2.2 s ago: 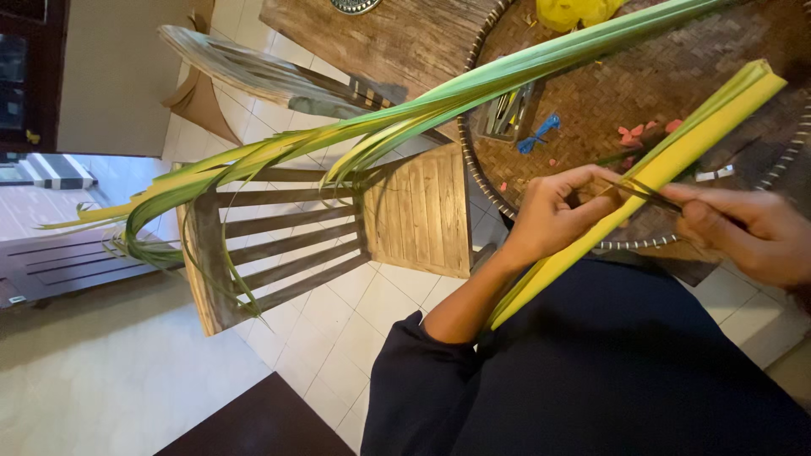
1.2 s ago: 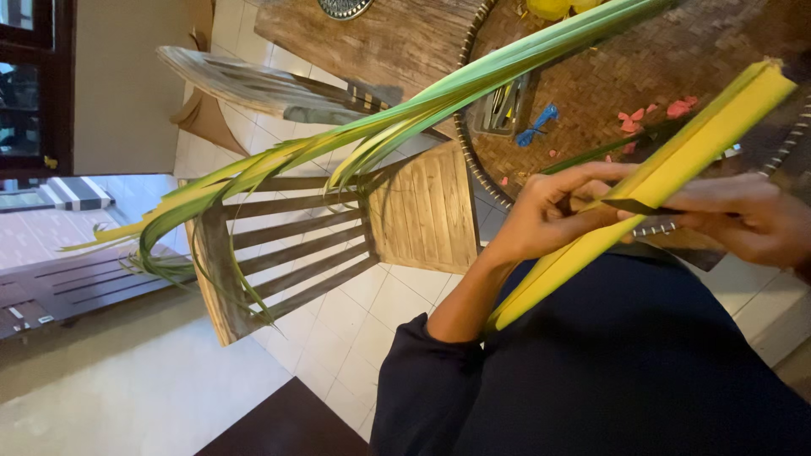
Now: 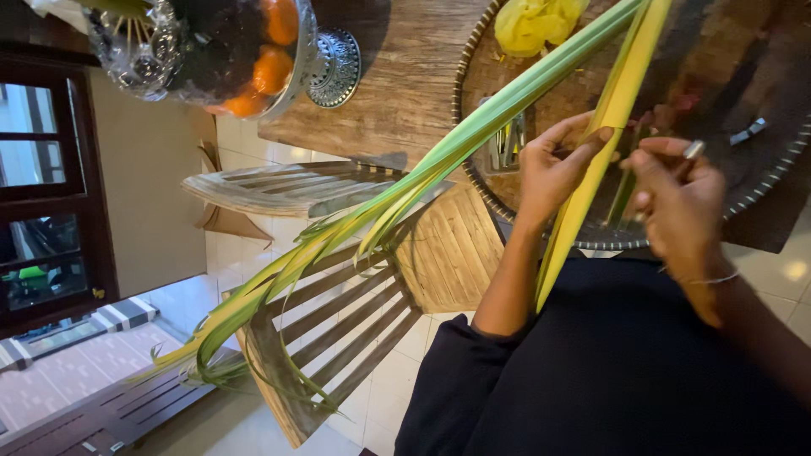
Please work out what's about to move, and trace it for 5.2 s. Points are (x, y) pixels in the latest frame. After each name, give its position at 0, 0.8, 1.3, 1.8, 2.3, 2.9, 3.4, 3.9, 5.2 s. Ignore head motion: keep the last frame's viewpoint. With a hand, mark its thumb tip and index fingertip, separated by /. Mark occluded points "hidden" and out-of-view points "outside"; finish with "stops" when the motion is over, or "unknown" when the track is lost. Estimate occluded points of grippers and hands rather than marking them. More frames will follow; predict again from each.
long yellow palm leaf: (601, 146) (586, 142) (586, 140) (628, 165) (649, 168) (659, 162) (663, 154) (656, 155) (702, 214)
knife with dark blade: (691, 152) (633, 148) (630, 148) (725, 98) (756, 95) (771, 88) (770, 95) (779, 122) (738, 203)
short dark green leaf strip: (623, 193) (583, 177) (582, 175) (666, 121) (692, 121) (702, 116) (707, 127) hidden hidden
left hand: (607, 133)/(600, 113) (588, 138)/(586, 119) (590, 134)/(590, 117) (608, 186)/(613, 171) (636, 192)/(634, 184) (644, 189)/(641, 172) (643, 181)/(634, 169) (633, 192)/(637, 181) (667, 249)/(678, 200)
right hand: (642, 157)/(646, 149) (586, 152)/(601, 154) (587, 153)/(590, 146) (672, 99)/(675, 111) (692, 91)/(695, 94) (706, 96)/(714, 102) (710, 94)/(715, 115) (771, 160)/(758, 148) (754, 206)/(714, 190)

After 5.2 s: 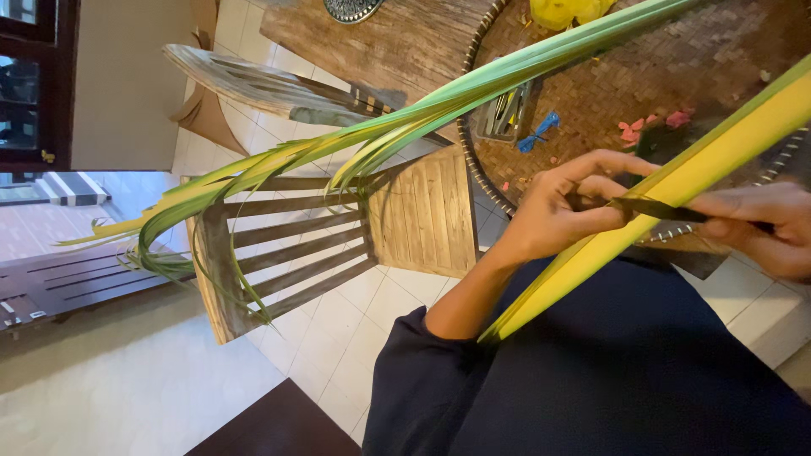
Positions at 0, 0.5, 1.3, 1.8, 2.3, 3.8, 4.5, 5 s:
long yellow palm leaf: (659, 193) (596, 149) (599, 129) (611, 129) (618, 129) (608, 163) (662, 159) (659, 170)
knife with dark blade: (691, 215) (729, 129) (640, 153) (654, 147) (659, 157) (728, 154) (679, 218) (677, 213)
short dark green leaf strip: hidden (645, 152) (577, 180) (592, 181) (598, 182) (673, 176) hidden hidden
left hand: (620, 220)/(643, 176) (590, 155)/(593, 124) (591, 136)/(592, 109) (603, 146)/(604, 124) (604, 146)/(606, 129) (594, 186)/(595, 173) (616, 206)/(624, 185) (600, 219)/(625, 171)
right hand: (703, 220)/(675, 199) (682, 147)/(688, 144) (590, 162)/(597, 170) (604, 162)/(620, 170) (608, 166)/(622, 171) (675, 172)/(685, 175) (699, 226)/(662, 195) (691, 226)/(665, 198)

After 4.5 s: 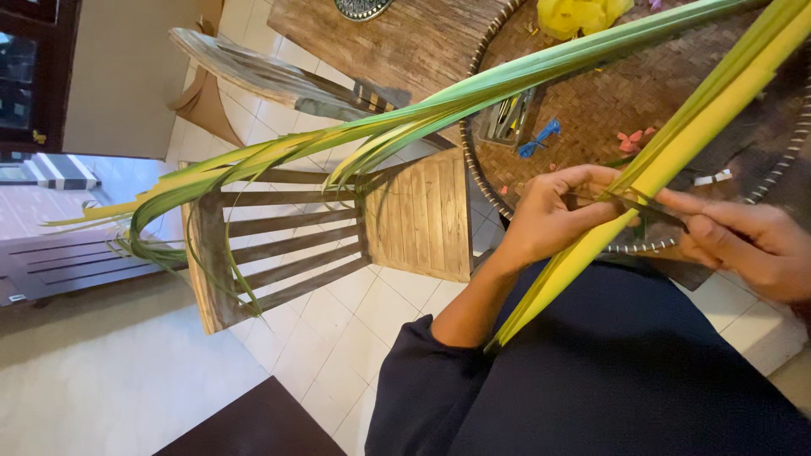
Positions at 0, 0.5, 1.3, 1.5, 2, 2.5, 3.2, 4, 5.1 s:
long yellow palm leaf: (665, 162) (664, 171) (653, 161) (613, 142) (610, 135) (634, 122) (641, 129) (690, 131) (630, 130)
knife with dark blade: (678, 222) (675, 218) (707, 176) (714, 168) (716, 172) (670, 163) (680, 166) (774, 135) (714, 176)
short dark green leaf strip: hidden hidden (648, 206) (648, 206) (645, 191) (605, 196) (614, 196) (694, 152) hidden
left hand: (619, 207)/(628, 187) (605, 218)/(631, 172) (609, 212)/(622, 196) (593, 174)/(600, 155) (602, 160)/(609, 157) (611, 147)/(615, 124) (622, 153)/(623, 125) (632, 202)/(632, 178) (591, 202)/(594, 182)
right hand: (697, 230)/(662, 199) (689, 231)/(664, 203) (697, 227)/(671, 196) (671, 171)/(679, 178) (651, 176)/(659, 176) (618, 166)/(625, 170) (626, 168)/(637, 170) (702, 124)/(706, 127) (704, 182)/(704, 174)

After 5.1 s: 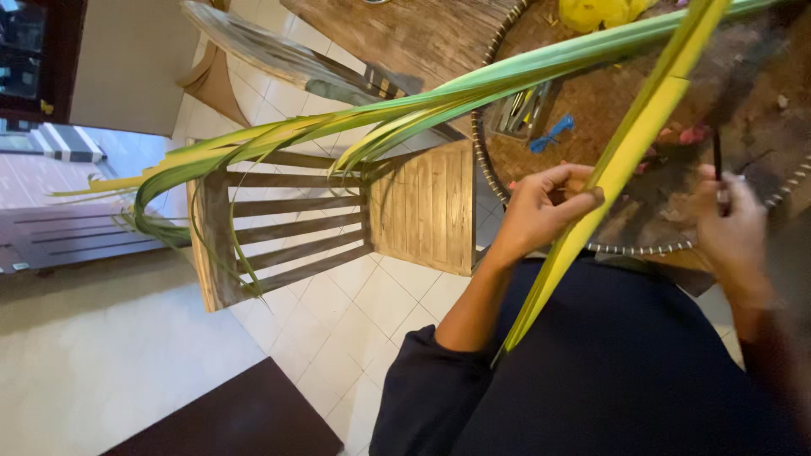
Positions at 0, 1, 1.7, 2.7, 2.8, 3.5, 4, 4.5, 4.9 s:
long yellow palm leaf: (640, 127) (727, 144) (758, 137) (804, 42) (795, 8) (530, 219) (560, 225) (545, 219) (547, 231)
knife with dark blade: (720, 177) (688, 225) (783, 177) (702, 99) (718, 75) (651, 51) (653, 26) (637, 29) (727, 42)
left hand: (597, 196)/(601, 178) (632, 230)/(655, 183) (658, 231)/(675, 195) (675, 118)/(679, 128) (680, 96)/(687, 114) (608, 91)/(617, 111) (628, 67)/(633, 97) (612, 46)/(618, 86) (675, 96)/(647, 123)
right hand: (710, 182)/(710, 175) (705, 242)/(674, 213) (725, 209)/(716, 168) (732, 120)/(709, 111) (735, 94)/(713, 80) (661, 81)/(665, 37) (635, 85)/(676, 56) (628, 58)/(653, 44) (702, 59)/(695, 82)

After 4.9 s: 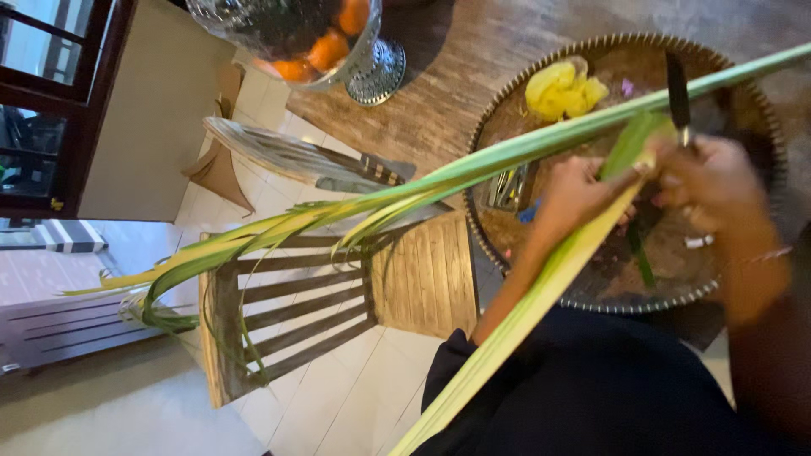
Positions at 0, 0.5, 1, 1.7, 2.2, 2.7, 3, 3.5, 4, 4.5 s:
long yellow palm leaf: (545, 291) (617, 147) (642, 158) stops
knife with dark blade: (682, 120) (685, 166) (687, 197) (713, 186) (715, 182) (741, 188) (748, 187) (710, 208) (648, 245) (664, 266)
short dark green leaf strip: (641, 257) (641, 257) (641, 257) (647, 207) (652, 198) (665, 199) (669, 200) (658, 226) hidden hidden
tapered yellow-green palm leaf piece: hidden (591, 253) (562, 239) (618, 215) (622, 224) (632, 236) (633, 236) (596, 223) (625, 237) (636, 262)
left hand: (644, 169)/(624, 189) (631, 212)/(628, 241) (585, 200)/(594, 213) (622, 210)/(615, 200) (637, 214)/(634, 195) (632, 234)/(629, 226) (633, 235)/(628, 230) (589, 226)/(584, 222) (615, 238)/(615, 238) (614, 270)/(630, 269)
right hand: (663, 135)/(661, 153) (762, 106)/(758, 115) (657, 191)/(660, 201) (660, 191)/(667, 193) (660, 185)/(670, 188) (687, 173)/(697, 171) (692, 169)/(704, 164) (669, 206)/(673, 206) (660, 252)/(636, 242) (673, 280)/(651, 256)

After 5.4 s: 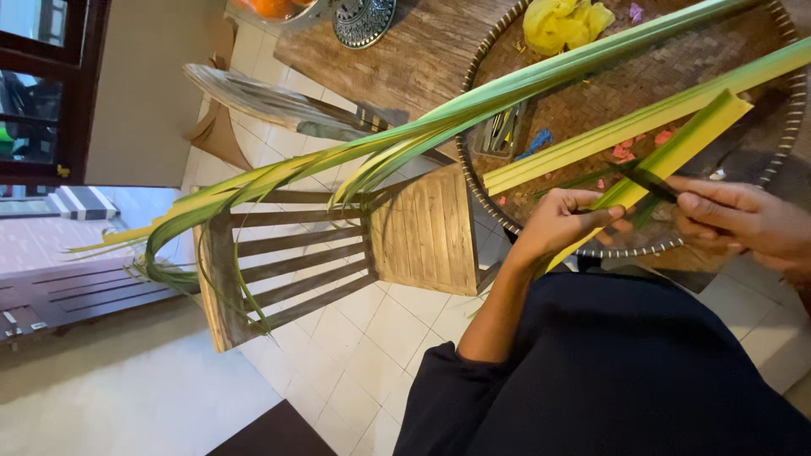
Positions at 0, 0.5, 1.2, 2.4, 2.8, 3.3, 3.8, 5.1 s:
knife with dark blade: (669, 194) (665, 191) (623, 157) (640, 182) (605, 210) (597, 188) (604, 177) (611, 221)
tapered yellow-green palm leaf piece: (627, 193) (608, 200) (601, 176) (526, 251) (578, 204) (558, 254) (581, 186) (566, 211)
left hand: (619, 214)/(627, 211) (618, 203)/(629, 200) (608, 161)/(597, 181) (566, 219)/(557, 214) (577, 205)/(564, 196) (560, 189)/(589, 209) (586, 182)/(584, 203) (553, 212)/(555, 212)
right hand: (678, 197)/(648, 191) (662, 207)/(646, 180) (626, 176)/(640, 167) (612, 180)/(615, 195) (613, 208)/(594, 218) (629, 202)/(591, 181) (612, 198)/(629, 192) (614, 207)/(590, 214)

